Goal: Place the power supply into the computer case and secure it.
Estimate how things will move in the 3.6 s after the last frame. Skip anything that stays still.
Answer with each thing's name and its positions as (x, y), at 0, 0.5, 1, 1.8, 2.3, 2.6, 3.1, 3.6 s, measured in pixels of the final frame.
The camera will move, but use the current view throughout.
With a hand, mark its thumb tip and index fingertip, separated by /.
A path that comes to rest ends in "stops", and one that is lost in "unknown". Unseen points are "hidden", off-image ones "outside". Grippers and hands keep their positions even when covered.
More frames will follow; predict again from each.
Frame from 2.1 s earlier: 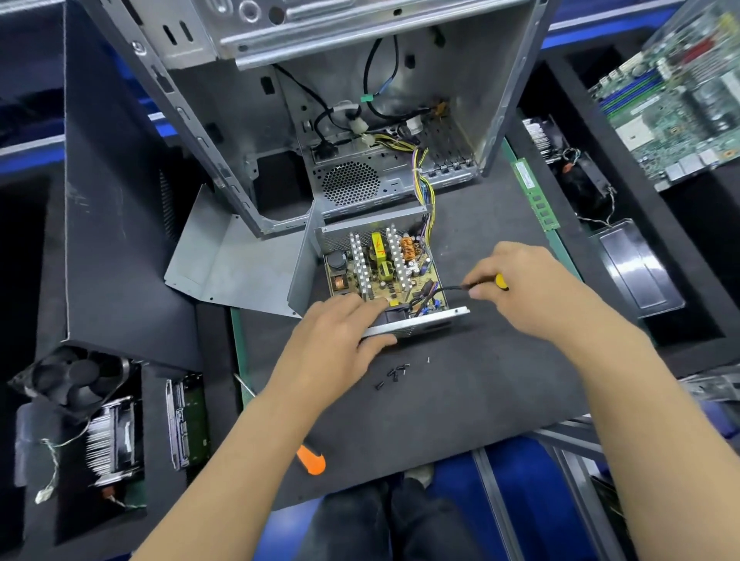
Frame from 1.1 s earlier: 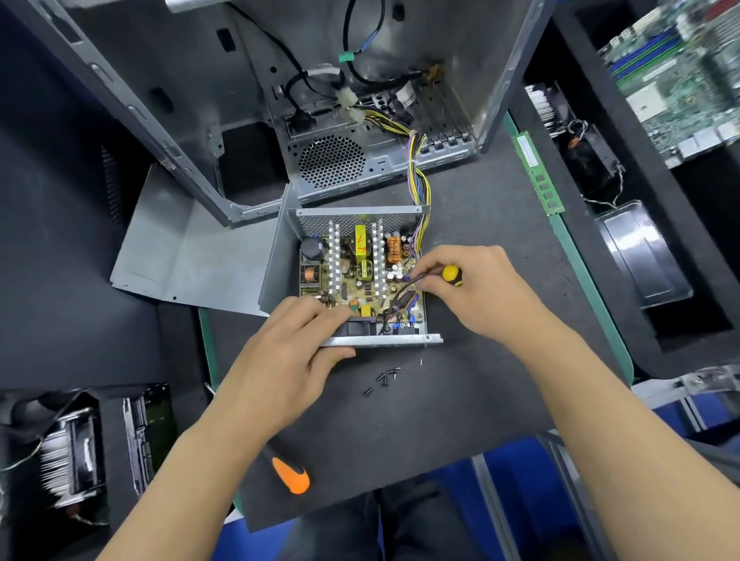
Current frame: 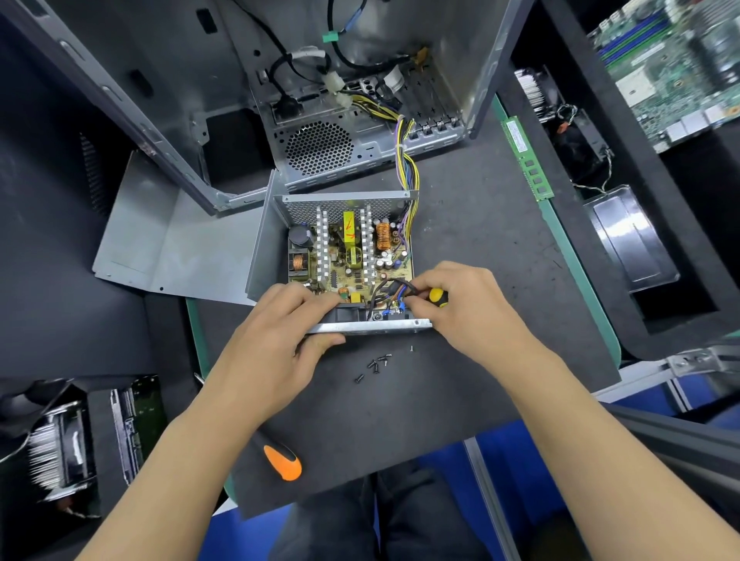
yellow and black screwdriver: (438, 296) (432, 300) (475, 358) (416, 349) (470, 295) (450, 290) (448, 284) (429, 277)
left hand: (334, 333)/(335, 297) (336, 334)/(335, 297) (344, 333)/(346, 290) (351, 258)/(364, 239) (352, 254)/(378, 231) (356, 254)/(374, 231) stops
right hand: (407, 297)/(405, 292) (409, 296)/(408, 293) (431, 351)/(441, 352) (393, 337)/(394, 334) (424, 265)/(424, 261) (406, 259)/(403, 256) (403, 256)/(401, 252) (387, 248)/(382, 246)

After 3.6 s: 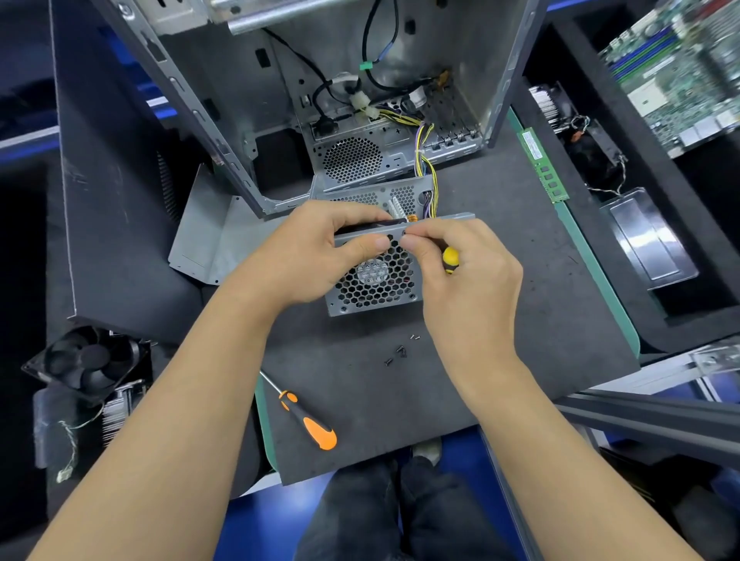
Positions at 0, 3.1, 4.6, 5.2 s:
open metal power supply unit: (383, 245) (372, 229) (404, 243) (406, 226)
yellow and black screwdriver: (451, 259) (436, 193) (478, 271) (497, 329)
left hand: (387, 239)/(401, 221) (376, 204)/(381, 211) (401, 227)/(410, 213) (431, 280)/(422, 251)
right hand: (415, 234)/(411, 233) (418, 192)/(399, 170) (500, 332)/(516, 299) (503, 338)/(498, 334)

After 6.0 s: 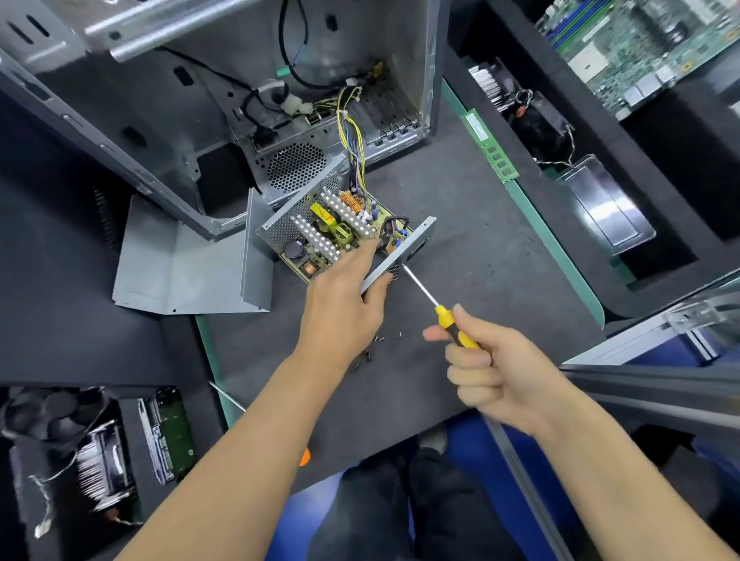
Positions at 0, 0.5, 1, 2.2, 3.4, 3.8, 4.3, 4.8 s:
open metal power supply unit: (343, 224) (337, 220) (336, 221) (334, 224) (331, 239) stops
yellow and black screwdriver: (444, 317) (445, 304) (450, 296) (436, 311) (396, 312) (382, 305) (386, 312) (384, 287)
left hand: (383, 272)/(373, 238) (381, 267)/(369, 233) (378, 265)/(366, 232) (370, 273)/(362, 241) (322, 315)/(305, 278) (310, 314)/(313, 297) stops
right hand: (454, 303)/(430, 329) (432, 316)/(445, 318) (441, 308)/(452, 309) (424, 318)/(432, 321) (348, 320)/(352, 323) (329, 313)/(338, 316) (325, 314)/(336, 322) (326, 317)/(362, 318)

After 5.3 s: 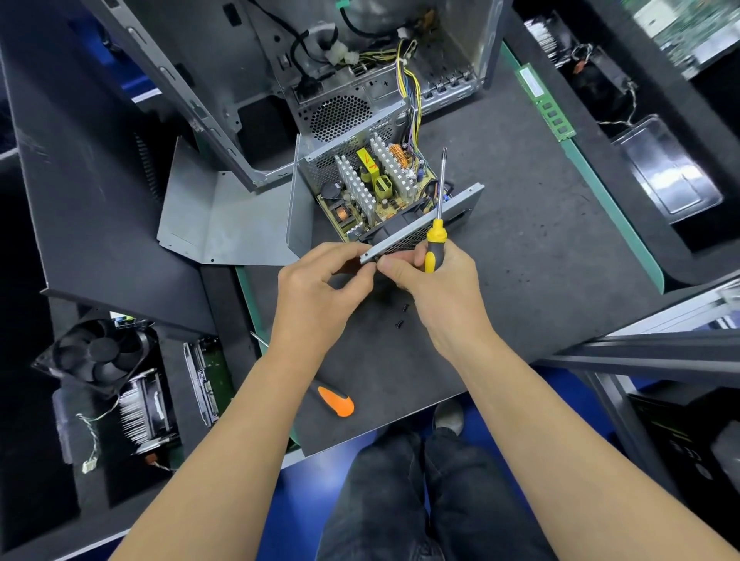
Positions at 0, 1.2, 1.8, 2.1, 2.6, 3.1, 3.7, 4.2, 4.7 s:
yellow and black screwdriver: (437, 228) (412, 305) (416, 323) (418, 320) (417, 324) (421, 319) (405, 320) (399, 325) (413, 317)
left hand: (364, 264)/(365, 247) (365, 264)/(368, 245) (367, 262)/(368, 245) (367, 262)/(368, 245) (369, 263)/(371, 245) (369, 262)/(369, 251) (371, 259)/(361, 221) (368, 256)/(358, 226) (367, 256)/(358, 227)
right hand: (383, 255)/(410, 263) (420, 310)/(407, 324) (421, 312)/(405, 332) (426, 324)/(413, 334) (422, 335)/(410, 334) (430, 324)/(419, 336) (419, 320)/(395, 344) (407, 316)/(380, 339) (399, 331)/(404, 328)

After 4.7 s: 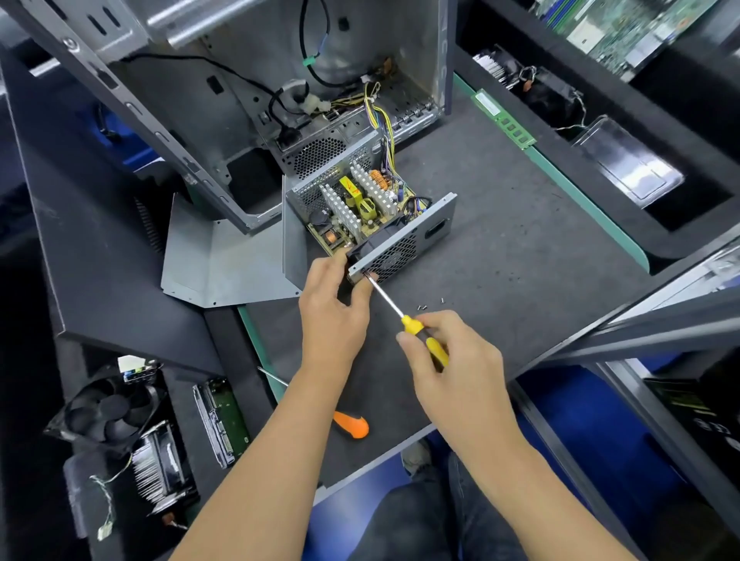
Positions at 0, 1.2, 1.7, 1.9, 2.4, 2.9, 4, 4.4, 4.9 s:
yellow and black screwdriver: (412, 325) (408, 317) (391, 326) (401, 323) (403, 317) (491, 301) (431, 344) (426, 344) (408, 334)
left hand: (361, 276)/(348, 250) (361, 273)/(347, 247) (360, 271)/(345, 243) (362, 271)/(349, 244) (358, 272)/(343, 246) (364, 300)/(356, 287) (368, 303)/(379, 295) (372, 306)/(386, 303) (366, 286)/(378, 283)
right hand: (400, 340)/(405, 337) (403, 326)/(404, 329) (400, 312)/(378, 338) (389, 332)/(400, 333) (390, 326)/(396, 328) (484, 299)/(476, 313) (423, 350)/(422, 356) (420, 347)/(417, 362) (404, 342)/(399, 336)

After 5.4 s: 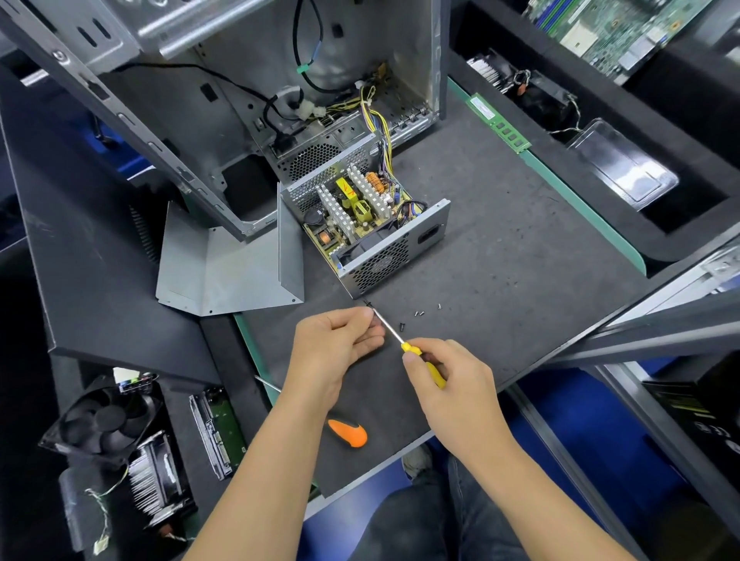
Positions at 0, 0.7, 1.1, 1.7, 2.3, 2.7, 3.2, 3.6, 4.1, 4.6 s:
yellow and black screwdriver: (409, 349) (403, 336) (401, 336) (411, 336) (411, 331) (419, 334) (424, 323) (429, 325) (425, 324) (417, 337)
left hand: (367, 312)/(372, 313) (351, 292)/(348, 269) (352, 291)/(346, 268) (364, 296)/(350, 271) (362, 271)/(354, 258) (367, 253)/(366, 259) (370, 255)/(364, 280) (362, 245)/(348, 275) (364, 247)/(349, 281) (368, 259)/(365, 275)
right hand: (407, 352)/(399, 351) (404, 337)/(396, 334) (395, 338)/(406, 322) (410, 353)/(420, 341) (418, 340)/(429, 338) (410, 344)/(424, 349) (427, 308)/(448, 342) (427, 339)/(447, 356) (420, 324)/(438, 359) (432, 321)/(413, 352)

